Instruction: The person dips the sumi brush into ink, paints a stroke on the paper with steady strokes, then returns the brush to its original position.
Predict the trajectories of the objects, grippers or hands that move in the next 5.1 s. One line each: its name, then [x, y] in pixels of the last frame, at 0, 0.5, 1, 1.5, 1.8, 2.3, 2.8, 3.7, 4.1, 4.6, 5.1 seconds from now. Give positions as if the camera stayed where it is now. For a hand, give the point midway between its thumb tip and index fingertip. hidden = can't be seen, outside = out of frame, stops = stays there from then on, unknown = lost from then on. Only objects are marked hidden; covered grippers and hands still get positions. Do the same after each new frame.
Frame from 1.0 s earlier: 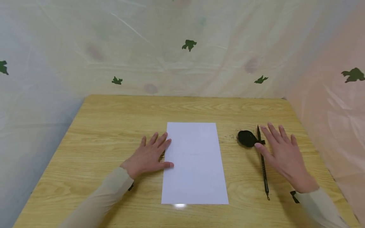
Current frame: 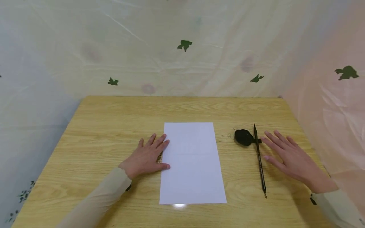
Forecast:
dark sumi ink brush: [259, 160] [259, 160] [259, 160] [259, 160] [259, 159] [258, 159] [257, 160] [267, 147] [273, 143] [290, 132] [297, 119]
right hand: [263, 148] [261, 153] [261, 157] [260, 159] [257, 157] [258, 158] [259, 160] [270, 145] [273, 137] [279, 123] [281, 118]

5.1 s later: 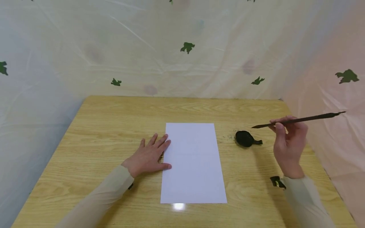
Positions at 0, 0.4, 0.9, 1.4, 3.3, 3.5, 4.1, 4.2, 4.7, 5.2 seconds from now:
dark sumi ink brush: [297, 120] [290, 117] [283, 117] [281, 117] [281, 120] stops
right hand: [282, 120] [279, 118] [274, 118] [271, 118] [273, 121] [273, 120] stops

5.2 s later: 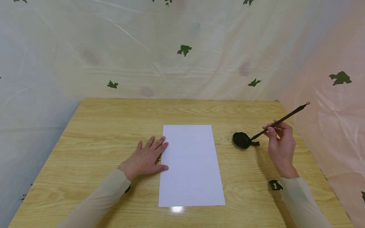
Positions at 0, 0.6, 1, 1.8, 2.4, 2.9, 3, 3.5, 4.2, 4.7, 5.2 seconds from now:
dark sumi ink brush: [279, 122] [281, 121] [281, 121] [285, 120] [288, 120] [274, 121] [271, 121] [256, 121] [237, 121] [224, 123] [210, 124]
right hand: [272, 124] [273, 123] [274, 123] [278, 122] [274, 122] [262, 122] [259, 123] [244, 123] [226, 123] [214, 126] [202, 128]

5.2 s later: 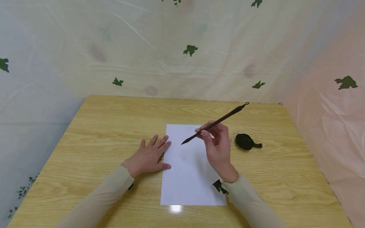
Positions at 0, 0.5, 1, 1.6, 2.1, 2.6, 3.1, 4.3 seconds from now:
dark sumi ink brush: [214, 124] [199, 127] [190, 131] [185, 133] [183, 134] [184, 135] [184, 135] [189, 135]
right hand: [206, 128] [192, 132] [184, 135] [181, 138] [179, 139] [180, 139] [181, 140] [185, 140]

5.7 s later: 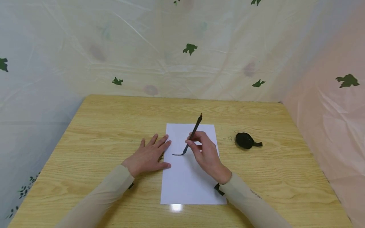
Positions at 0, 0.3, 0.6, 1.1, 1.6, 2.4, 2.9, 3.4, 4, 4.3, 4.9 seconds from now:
dark sumi ink brush: [193, 134] [194, 134] [195, 134] [197, 134] [199, 134] [203, 134] [204, 134] [206, 135] [209, 135] stops
right hand: [188, 139] [190, 139] [191, 140] [192, 139] [195, 139] [198, 140] [200, 140] [202, 140] [204, 140] [205, 140] [207, 140]

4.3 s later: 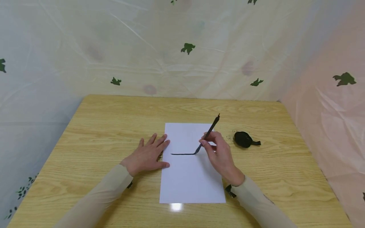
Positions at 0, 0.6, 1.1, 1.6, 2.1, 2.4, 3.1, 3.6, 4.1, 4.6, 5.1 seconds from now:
dark sumi ink brush: [208, 134] [210, 134] [213, 134] [215, 134] [218, 135] [219, 134] [222, 134] [225, 134] [227, 134] [230, 134] [247, 130]
right hand: [203, 139] [205, 139] [208, 139] [210, 139] [212, 140] [213, 139] [217, 140] [220, 139] [222, 139] [225, 138] [239, 133]

